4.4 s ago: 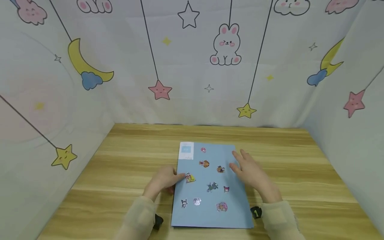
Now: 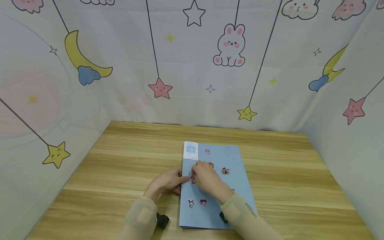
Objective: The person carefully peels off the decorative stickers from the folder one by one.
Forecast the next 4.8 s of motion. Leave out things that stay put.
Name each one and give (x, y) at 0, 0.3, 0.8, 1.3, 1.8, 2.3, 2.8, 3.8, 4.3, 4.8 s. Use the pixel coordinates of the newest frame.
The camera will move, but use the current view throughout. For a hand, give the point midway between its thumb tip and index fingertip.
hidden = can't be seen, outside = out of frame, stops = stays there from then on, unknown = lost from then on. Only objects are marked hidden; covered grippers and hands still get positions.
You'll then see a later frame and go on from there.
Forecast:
pink and yellow cartoon sticker: hidden (195, 179) (194, 179) (194, 179) (195, 178) (196, 179) (198, 178) (248, 173) (264, 177) (266, 176)

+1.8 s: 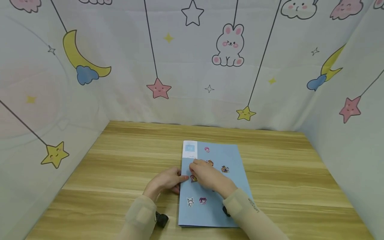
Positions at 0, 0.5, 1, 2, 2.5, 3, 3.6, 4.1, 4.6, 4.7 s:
pink and yellow cartoon sticker: (194, 178) (195, 178) (197, 178) (247, 172) (263, 176) (265, 175) (266, 175) hidden hidden hidden
right hand: (189, 174) (191, 174) (193, 173) (241, 165) (256, 170) (260, 171) (261, 168) (255, 165) (237, 164) (233, 165)

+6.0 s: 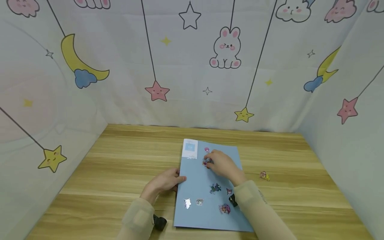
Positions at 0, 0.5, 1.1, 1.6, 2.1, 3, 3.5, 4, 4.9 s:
orange cartoon sticker: (207, 164) (206, 165) (206, 165) (207, 166) (208, 165) (212, 160) (222, 159) (245, 158) (258, 163)
right hand: (202, 161) (200, 166) (200, 165) (200, 164) (201, 161) (208, 157) (220, 155) (242, 155) (254, 160)

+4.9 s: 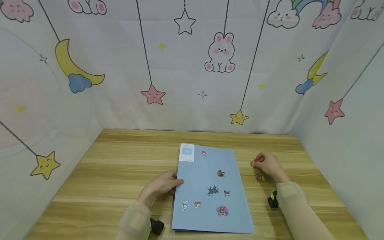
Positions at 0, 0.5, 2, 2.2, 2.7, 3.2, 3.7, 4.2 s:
right hand: (250, 162) (250, 162) (248, 154) (237, 155) (214, 173) (213, 169) (214, 173) (215, 173)

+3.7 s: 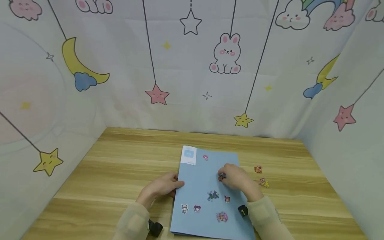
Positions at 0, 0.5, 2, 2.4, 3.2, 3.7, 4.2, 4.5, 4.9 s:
dark brown cartoon sticker: (222, 177) (222, 177) (222, 177) (222, 176) (222, 178) (223, 175) (242, 165) (262, 164) (275, 167)
right hand: (216, 177) (217, 176) (216, 177) (217, 177) (218, 178) (218, 175) (238, 164) (257, 164) (269, 166)

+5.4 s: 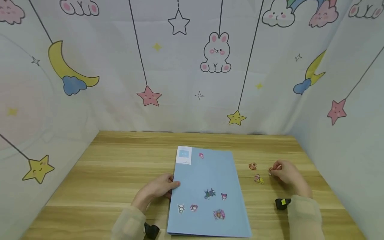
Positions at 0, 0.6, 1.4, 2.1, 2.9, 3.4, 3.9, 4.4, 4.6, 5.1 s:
right hand: (267, 170) (266, 170) (269, 170) (252, 167) (205, 157) (198, 157) stops

